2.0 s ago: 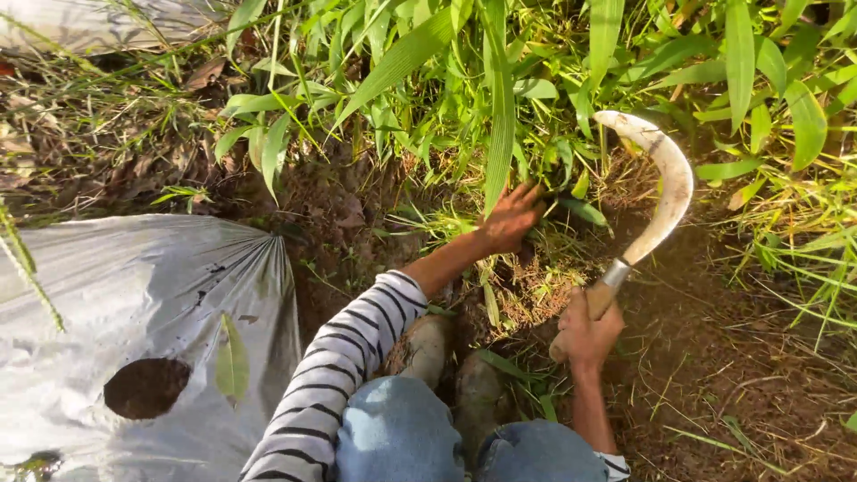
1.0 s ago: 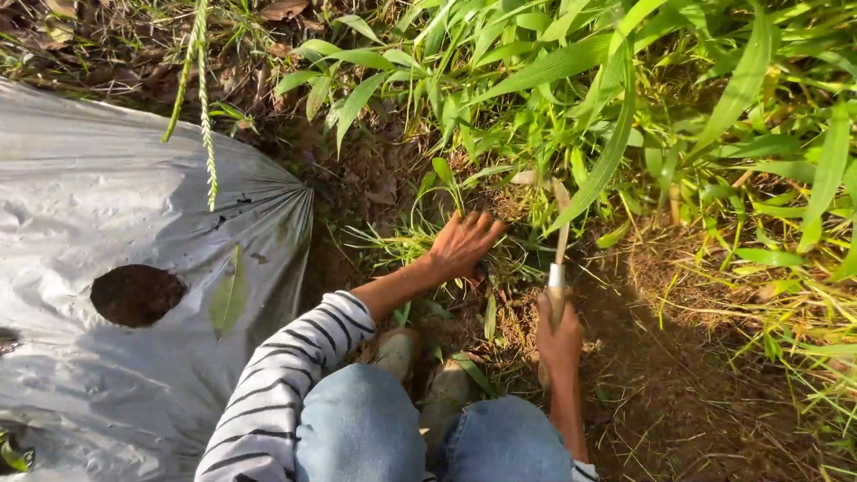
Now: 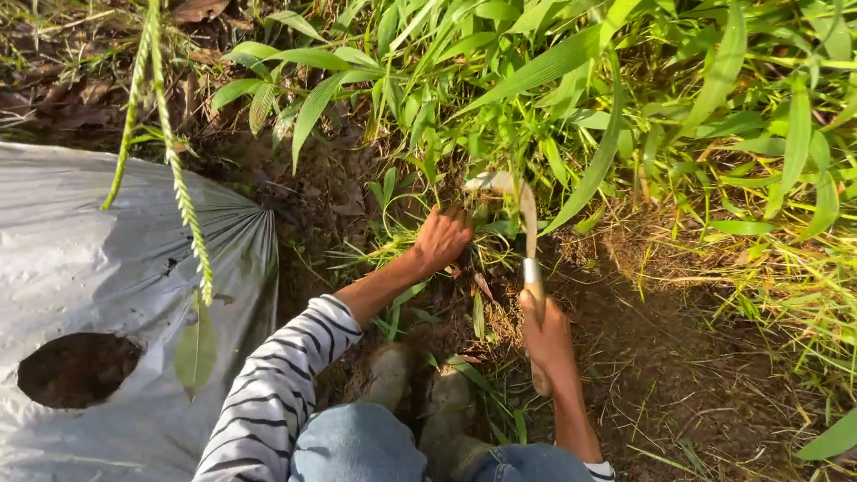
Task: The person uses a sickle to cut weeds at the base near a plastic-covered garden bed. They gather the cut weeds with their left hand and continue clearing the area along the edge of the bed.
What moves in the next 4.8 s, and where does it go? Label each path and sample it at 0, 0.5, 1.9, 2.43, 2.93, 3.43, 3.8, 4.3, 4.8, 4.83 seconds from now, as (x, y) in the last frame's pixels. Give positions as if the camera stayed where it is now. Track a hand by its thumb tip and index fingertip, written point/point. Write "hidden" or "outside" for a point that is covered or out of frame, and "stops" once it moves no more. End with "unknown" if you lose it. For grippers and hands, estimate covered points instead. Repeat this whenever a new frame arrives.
curved sickle with wooden handle: (532, 248) (531, 319) (664, 251) (723, 164) (608, 174) (522, 182) (513, 187) (532, 216) (575, 332) (580, 332)
small bunch of thin grassy weeds: (422, 241) (426, 246) (400, 274) (397, 277) (410, 296) (410, 296) (410, 296) (410, 296) hidden hidden
bunch of broad-leaved weeds: hidden hidden hidden hidden (481, 133) (424, 171) (406, 200) (438, 205) (424, 266) (419, 265)
left hand: (453, 235)/(464, 224) (461, 246)/(468, 243) (396, 283)/(409, 253) (395, 275)/(420, 259) (527, 173)/(552, 141) (455, 167)/(456, 145) (450, 185)/(455, 169) (469, 198)/(485, 194) (471, 290)/(452, 295) (473, 291)/(451, 294)
right hand: (522, 295)/(520, 314) (534, 364)/(529, 386) (602, 289)/(583, 297) (626, 201)/(608, 203) (519, 186)/(523, 178) (513, 253)/(520, 256) (509, 242)/(511, 251) (524, 278)/(525, 290) (552, 377)/(565, 369) (555, 375)/(565, 369)

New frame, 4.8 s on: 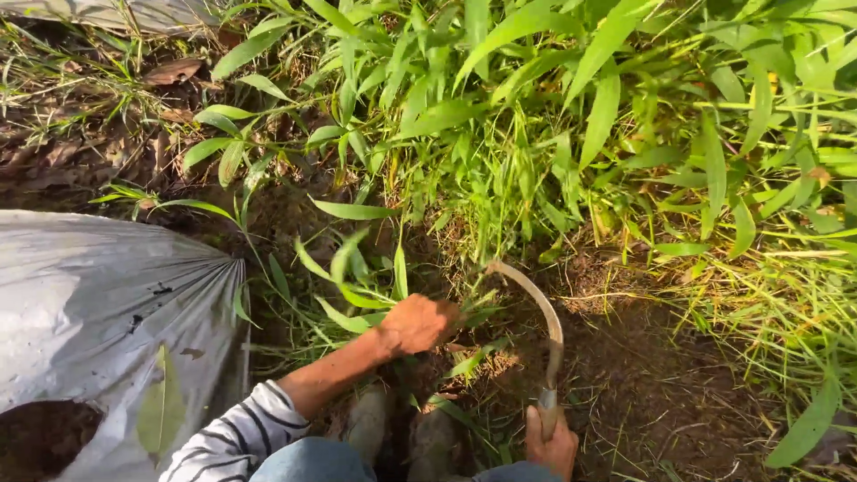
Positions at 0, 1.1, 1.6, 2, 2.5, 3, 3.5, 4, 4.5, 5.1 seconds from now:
curved sickle with wooden handle: (553, 364) (578, 202) (564, 217) (551, 247) (542, 253) (623, 301) (504, 215) (527, 265) (508, 348) (544, 303)
large bunch of leafy green weeds: hidden (522, 210) (477, 179) (462, 203) (457, 207) (437, 204) (411, 212) (426, 234) (400, 301) (365, 301)
left hand: (446, 330)/(424, 335) (484, 223)/(560, 207) (518, 183)/(504, 171) (506, 203)/(482, 213) (488, 215)/(485, 203) (466, 221)/(474, 203) (462, 207)/(459, 160) (469, 229)/(464, 218) (436, 301)/(440, 290) (389, 353)/(406, 288)
right hand: (533, 410)/(543, 404) (555, 254)/(539, 263) (548, 269)/(540, 280) (533, 290)/(521, 311) (534, 305)/(522, 321) (569, 343)/(555, 353) (506, 269)/(507, 283) (513, 319)/(510, 329) (501, 402)/(499, 413) (522, 357)/(521, 359)

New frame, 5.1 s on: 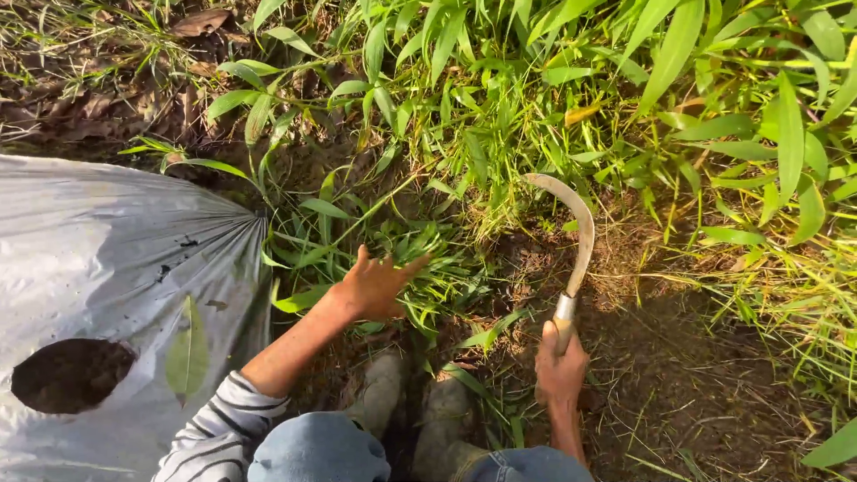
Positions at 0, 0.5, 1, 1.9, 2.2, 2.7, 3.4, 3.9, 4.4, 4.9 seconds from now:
curved sickle with wooden handle: (576, 278) (578, 266) (518, 223) (588, 308) (589, 294) (583, 274) (543, 233) (558, 292) (549, 292) (568, 288)
left hand: (410, 319)/(430, 254) (488, 217)/(500, 187) (466, 210)/(470, 195) (457, 265)/(460, 254) (514, 257)/(489, 218) (526, 229)/(530, 190) (488, 210)/(482, 215) (492, 233)/(478, 235) (483, 245)/(462, 253) (436, 272)/(430, 274)
right hand: (548, 332)/(546, 334) (548, 315)/(534, 325) (514, 269)/(515, 292) (554, 357)/(545, 364) (555, 343)/(547, 349) (559, 330)/(547, 335) (531, 279)/(527, 298) (540, 339)/(530, 351) (533, 343)/(523, 355) (536, 336)/(523, 348)

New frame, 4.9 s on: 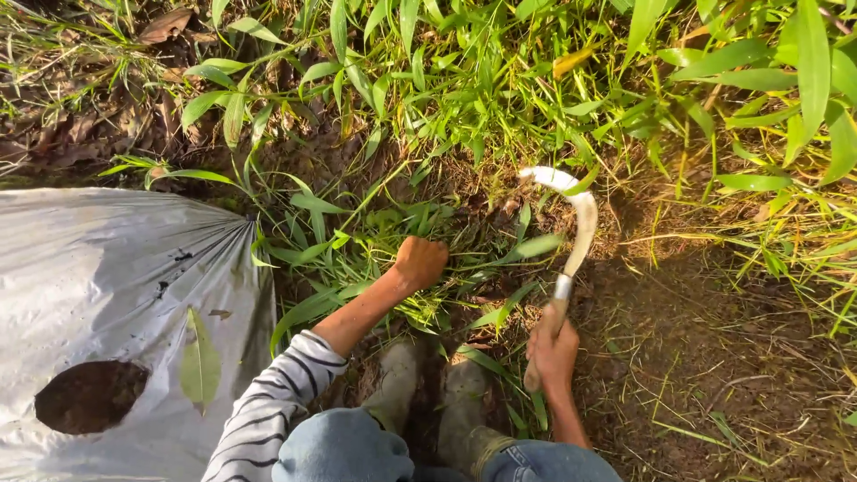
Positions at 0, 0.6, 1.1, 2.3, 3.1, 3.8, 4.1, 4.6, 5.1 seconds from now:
curved sickle with wooden handle: (574, 258) (565, 252) (515, 295) (652, 293) (637, 177) (738, 284) (640, 194) (635, 275) (590, 199)
left hand: (436, 258)/(430, 260) (484, 219)/(467, 189) (437, 244)/(435, 241) (408, 290)/(416, 225) (605, 159)/(653, 137) (569, 126)/(553, 123) (563, 129)/(556, 130) (544, 138)/(533, 148) (534, 133)/(519, 153)
right hand: (545, 312)/(533, 326) (539, 307)/(534, 318) (515, 345)/(511, 360) (573, 324)/(570, 330) (589, 234)/(580, 239) (650, 312)/(627, 319) (618, 249)/(595, 258) (602, 326)/(578, 346) (567, 242)/(551, 259)

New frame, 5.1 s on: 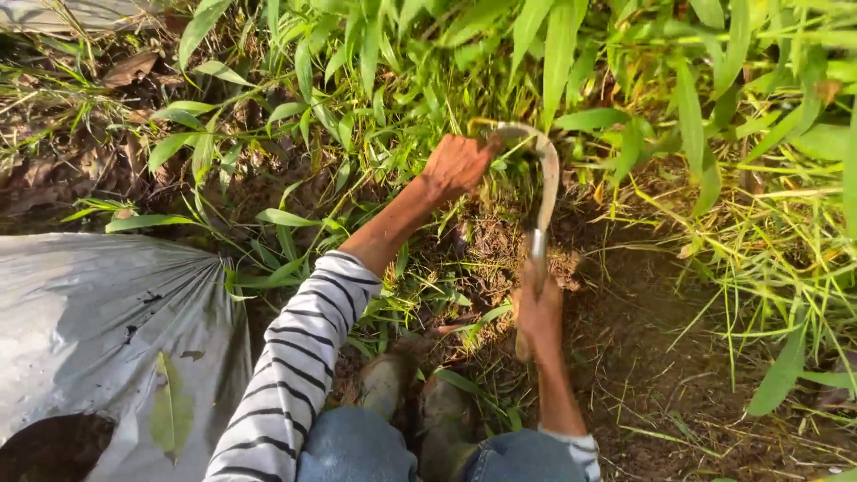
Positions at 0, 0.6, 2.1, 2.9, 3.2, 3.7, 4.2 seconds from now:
curved sickle with wooden handle: (544, 217) (527, 316) (488, 149) (507, 185) (505, 213) (539, 271) (484, 158)
left hand: (491, 159)/(479, 177) (456, 180)/(468, 164) (439, 146)/(437, 126) (457, 160)/(451, 152) (452, 187)/(448, 180) (438, 237)/(441, 218) (442, 178)/(464, 145)
right hand: (526, 256)/(513, 273) (516, 361)/(507, 374) (493, 205)/(493, 218) (498, 241)/(497, 256) (499, 265)/(500, 270) (515, 326)/(514, 327) (484, 219)/(483, 222)

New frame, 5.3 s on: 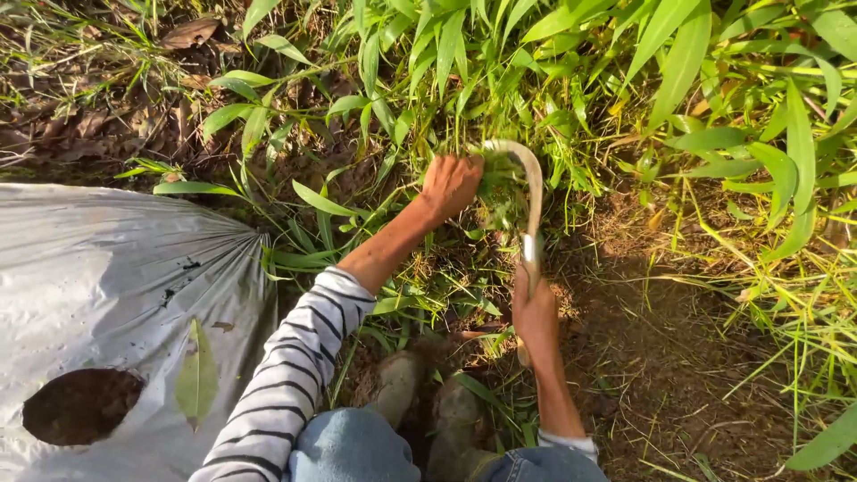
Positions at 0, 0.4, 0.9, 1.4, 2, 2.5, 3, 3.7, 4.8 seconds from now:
curved sickle with wooden handle: (533, 222) (504, 287) (524, 185) (547, 247) (520, 227) (495, 279) (479, 284) (530, 250) (526, 307)
handful of green grass and weeds: (489, 181) (465, 199) (460, 197) (422, 266) (411, 270) (410, 266) (414, 261) (426, 264) (433, 269)
left hand: (473, 179)/(471, 171) (456, 186)/(458, 178) (451, 187)/(460, 177) (424, 279)/(436, 265) (393, 338)/(428, 276) (400, 307)/(425, 259) (413, 274)/(437, 244) (398, 285)/(432, 230) (456, 258)/(439, 258)
right hand: (520, 270)/(515, 288) (504, 327)/(498, 338) (525, 242)/(524, 258) (530, 301)/(521, 318) (506, 279)/(504, 292) (487, 325)/(490, 342) (477, 322)/(474, 335) (517, 303)/(519, 315) (509, 364)/(505, 377)

